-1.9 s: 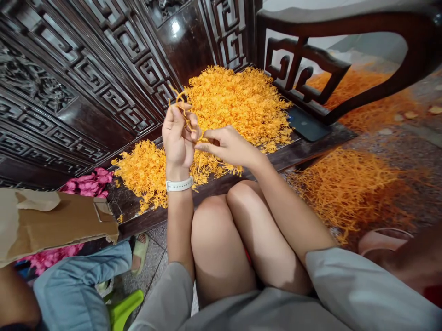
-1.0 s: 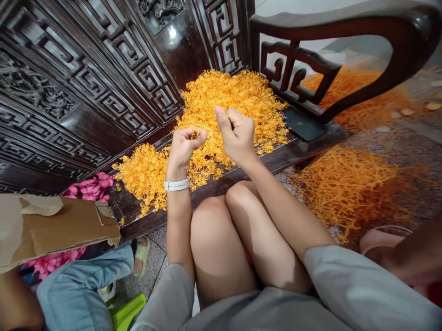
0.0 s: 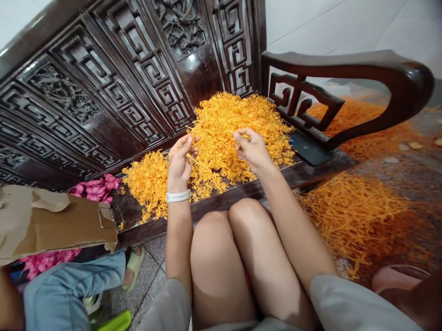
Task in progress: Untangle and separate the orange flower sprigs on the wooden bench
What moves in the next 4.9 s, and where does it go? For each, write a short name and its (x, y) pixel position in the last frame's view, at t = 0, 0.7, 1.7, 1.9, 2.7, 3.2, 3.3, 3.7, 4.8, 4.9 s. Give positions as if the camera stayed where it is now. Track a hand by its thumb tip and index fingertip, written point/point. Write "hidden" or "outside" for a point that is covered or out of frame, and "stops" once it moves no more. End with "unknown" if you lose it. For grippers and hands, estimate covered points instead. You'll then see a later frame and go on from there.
orange flower sprig: (190, 147) (201, 141) (207, 150) (180, 146) (193, 143) (186, 158) (163, 147) (146, 135) (186, 157) (183, 158)
left hand: (192, 138)/(190, 138) (206, 139)/(204, 143) (208, 144)/(206, 145) (182, 148)/(181, 148) (203, 135)/(201, 134) (190, 141)/(193, 138) (167, 131)/(168, 132) (132, 108)/(150, 114) (187, 148)/(191, 149) (180, 147)/(184, 149)
right hand: (232, 133)/(234, 139) (215, 137)/(214, 140) (225, 136)/(229, 142) (234, 185)/(224, 177) (215, 137)/(215, 143) (232, 216)/(233, 215) unknown

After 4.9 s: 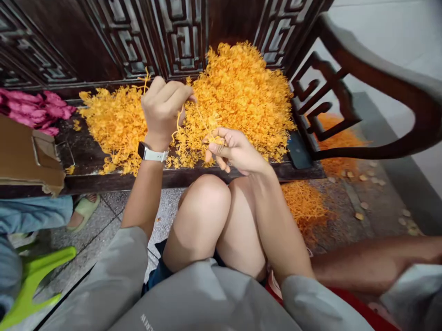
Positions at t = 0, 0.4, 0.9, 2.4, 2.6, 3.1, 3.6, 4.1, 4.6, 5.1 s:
orange flower sprig: (185, 110) (130, 92) (154, 130) outside outside (46, 1) hidden hidden hidden hidden
left hand: (184, 93)/(188, 100) (127, 70)/(130, 82) (168, 118)/(167, 115) outside outside (100, 9)/outside (218, 179)/(214, 180) (225, 163)/(223, 158) (160, 142)/(160, 135) (151, 146)/(146, 138)
right hand: (206, 147)/(209, 144) (211, 161)/(207, 169) (229, 155)/(230, 160) (206, 307)/(217, 280) (225, 301)/(216, 276) (179, 128)/(183, 111) unknown

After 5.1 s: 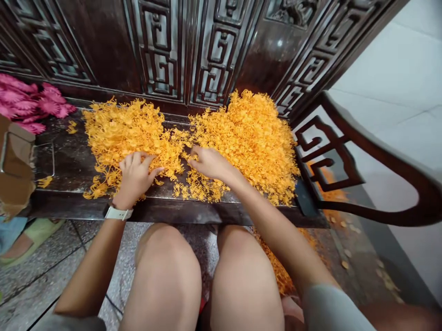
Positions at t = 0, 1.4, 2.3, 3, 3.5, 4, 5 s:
orange flower sprig: (185, 154) (357, 132) (236, 162) (219, 141) (230, 160) (234, 176) (295, 156)
left hand: (160, 165)/(155, 155) (150, 156)/(135, 143) (248, 150)/(240, 148) (216, 137)/(211, 129) (224, 144)/(221, 134) (233, 164)/(227, 164) unknown
right hand: (190, 161)/(194, 160) (428, 101)/(392, 123) (258, 137)/(252, 139) (265, 144)/(252, 156) (262, 146)/(244, 151) (262, 159)/(250, 158) (292, 171)/(274, 172)

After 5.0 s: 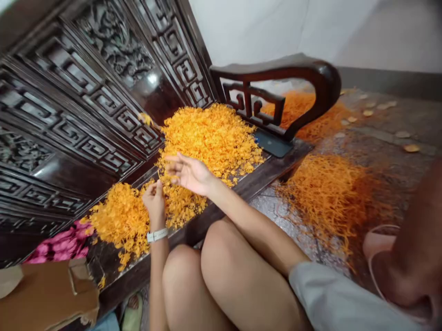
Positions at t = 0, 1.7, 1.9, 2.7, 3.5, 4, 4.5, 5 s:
orange flower sprig: (160, 170) (181, 215) (184, 210) (152, 199) (143, 194) (132, 193) (133, 181) (120, 152)
right hand: (162, 180)/(164, 185) (167, 191)/(170, 180) (167, 193)/(177, 190) (156, 206)/(190, 213) (208, 222)/(218, 219) (194, 238)/(207, 229) (205, 178)/(202, 173) (261, 41)/(261, 47)

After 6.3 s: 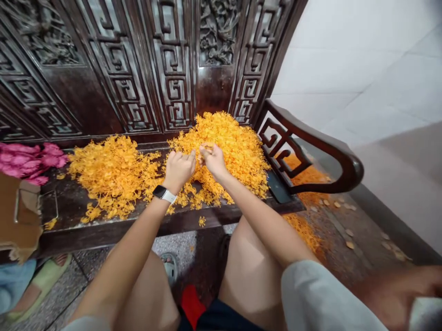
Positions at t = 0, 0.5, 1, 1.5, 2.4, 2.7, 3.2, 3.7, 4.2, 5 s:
orange flower sprig: (198, 158) (163, 153) (190, 161) (157, 152) (169, 165) (174, 162) (194, 169) (176, 171) (187, 176) (203, 163)
left hand: (192, 161)/(193, 156) (158, 146)/(160, 153) (197, 156)/(190, 161) (164, 153)/(160, 152) (174, 159)/(173, 159) (181, 156)/(177, 155) (202, 171)/(197, 162) (189, 163)/(187, 160) (189, 175)/(193, 165) (188, 164)/(189, 157)
right hand: (195, 146)/(200, 149) (195, 160)/(195, 164) (193, 153)/(197, 156) (188, 222)/(188, 222) (190, 224)/(192, 222) (231, 144)/(227, 149) (203, 162)/(208, 167) (216, 152)/(210, 162) (189, 176)/(188, 178) (221, 144)/(224, 144)

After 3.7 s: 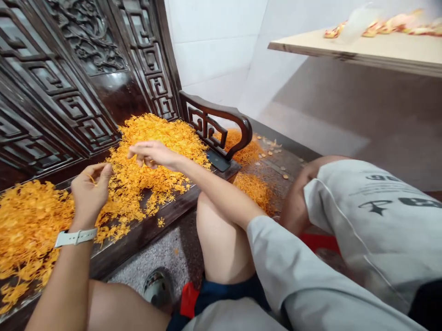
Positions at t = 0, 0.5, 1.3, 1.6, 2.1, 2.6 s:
orange flower sprig: (102, 182) (118, 182) (130, 162) (138, 157) (130, 161) (130, 165)
left hand: (112, 168)/(112, 167) (124, 180)/(125, 169) (118, 171)/(115, 164) (117, 166)/(121, 164) (127, 165)/(128, 164) (119, 173)/(121, 172)
right hand: (125, 147)/(128, 158) (113, 181)/(118, 183) (135, 138)/(137, 137) (149, 128)/(154, 128) (132, 161)/(135, 158) (140, 155)/(143, 152)

